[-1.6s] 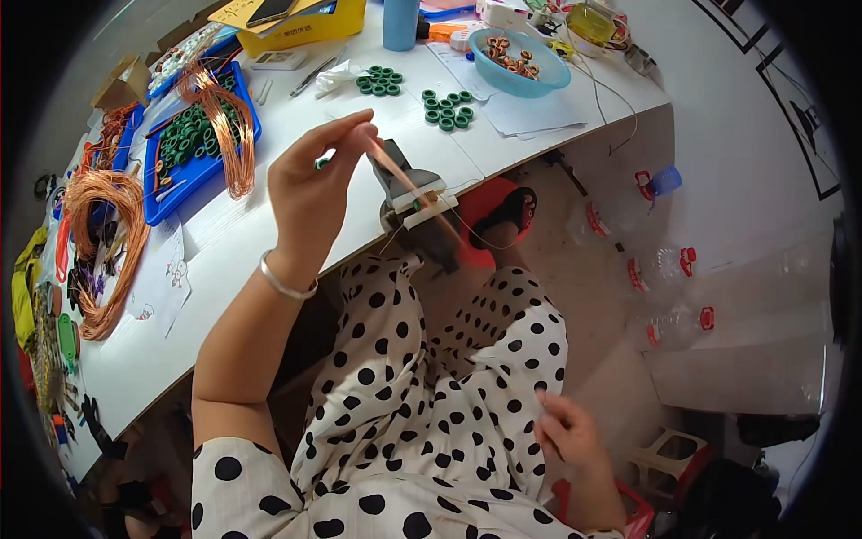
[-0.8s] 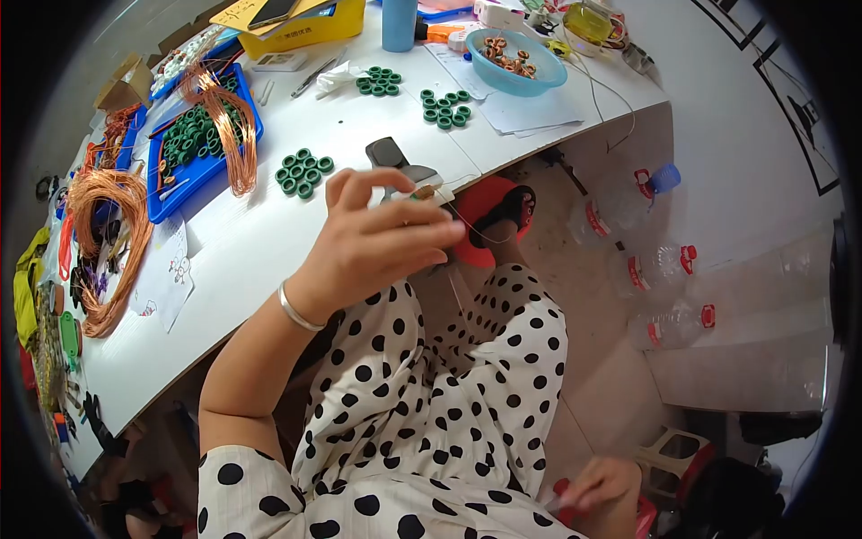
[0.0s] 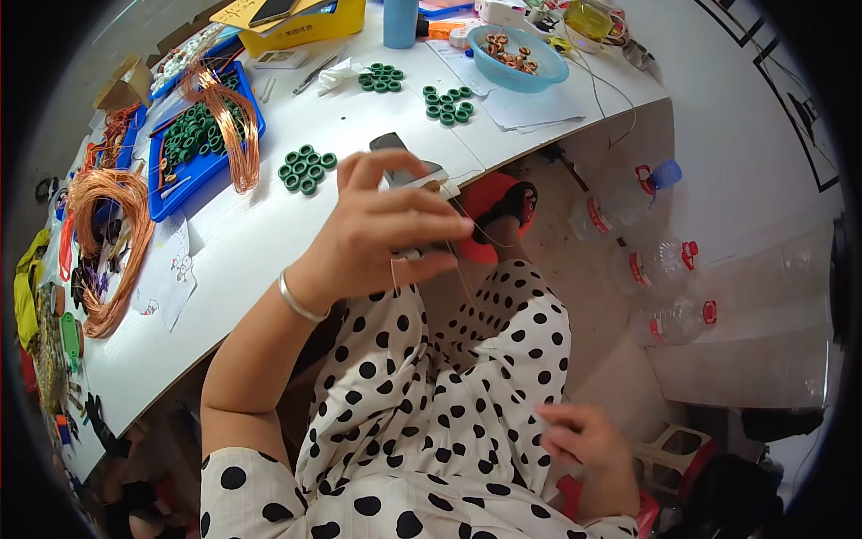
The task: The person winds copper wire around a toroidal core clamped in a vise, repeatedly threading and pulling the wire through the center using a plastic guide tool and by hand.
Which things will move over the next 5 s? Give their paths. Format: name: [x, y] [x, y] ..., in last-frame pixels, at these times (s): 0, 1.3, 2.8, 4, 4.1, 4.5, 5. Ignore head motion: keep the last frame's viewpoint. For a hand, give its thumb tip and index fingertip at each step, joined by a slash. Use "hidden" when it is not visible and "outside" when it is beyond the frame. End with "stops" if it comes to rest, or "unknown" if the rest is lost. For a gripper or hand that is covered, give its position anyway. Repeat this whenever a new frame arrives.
white hook tool: [552, 420] [513, 285] [466, 271] [485, 291] [509, 358] [504, 337] [540, 425]
copper wire strand: [461, 280] [402, 219] [375, 232] [438, 218] [450, 261] [436, 143] [451, 264]
left hand: [435, 219]/[452, 206] [394, 179]/[392, 148] [422, 191]/[430, 178] [371, 80]/[384, 82] [388, 130]/[404, 116] [368, 116]/[368, 103] [417, 186]/[426, 175]
right hand: [551, 428]/[534, 404] [498, 314]/[493, 293] [440, 283]/[426, 292] [493, 311]/[489, 328] [516, 384]/[511, 393] [508, 354]/[504, 369] [539, 408]/[536, 419]

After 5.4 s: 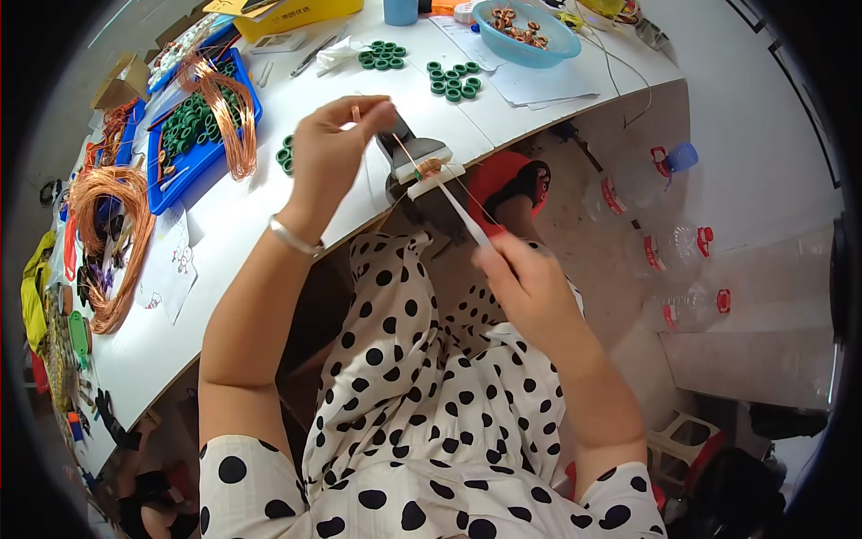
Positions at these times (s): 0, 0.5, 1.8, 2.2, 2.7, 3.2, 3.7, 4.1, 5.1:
white hook tool: [480, 237] [541, 467] [514, 285] [541, 411] [528, 356] [531, 351] [486, 246] [529, 451] [498, 274]
copper wire strand: [405, 151] [441, 253] [447, 206] [434, 223] [445, 290] [392, 190] [416, 122] [423, 298] [290, 144]
left hand: [388, 106]/[388, 100] [429, 227]/[441, 207] [398, 115]/[401, 97] [433, 259]/[448, 246] [417, 241]/[435, 231] [358, 186]/[357, 169] [414, 87]/[415, 84] [420, 229]/[428, 215] [368, 122]/[368, 104]
right hand: [492, 265]/[492, 277] [546, 443]/[547, 444] [521, 312]/[521, 326] [541, 431]/[529, 432] [530, 382]/[524, 345] [535, 371]/[530, 334] [496, 272]/[482, 227] [543, 442]/[524, 424] [506, 299]/[491, 260]

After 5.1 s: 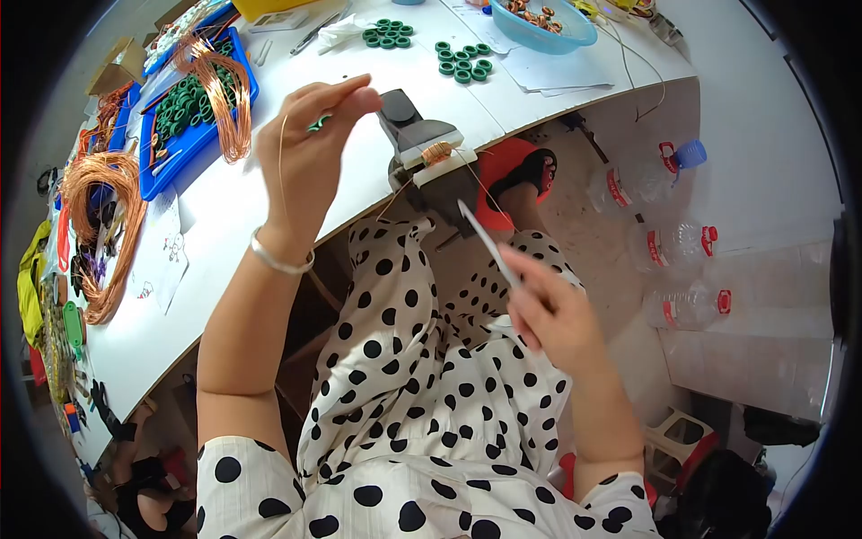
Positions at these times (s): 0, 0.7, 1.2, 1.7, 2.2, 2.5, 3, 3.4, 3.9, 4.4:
white hook tool: [508, 269] [525, 347] [529, 307] [481, 218] [546, 385] [473, 210] [527, 338] [492, 248] [487, 244] [533, 382]
copper wire strand: [284, 124] [400, 139] [466, 200] [387, 107] [477, 217] [378, 119] [433, 203] [424, 125] [417, 127] [492, 258]
left hand: [373, 101]/[373, 81] [385, 137]/[381, 108] [432, 105]/[430, 84] [412, 99]/[404, 82] [429, 171]/[443, 152] [409, 92]/[402, 76] [430, 150]/[442, 130] [416, 91]/[411, 79] [399, 90]/[394, 75] [453, 167]/[459, 155]
right hand: [515, 297]/[501, 255] [534, 365]/[521, 332] [536, 338]/[521, 292] [487, 242]/[470, 200] [546, 393]/[529, 362] [488, 238]/[469, 197] [533, 355]/[517, 312] [502, 271]/[484, 225] [495, 264]/[478, 222] [539, 376]/[522, 332]

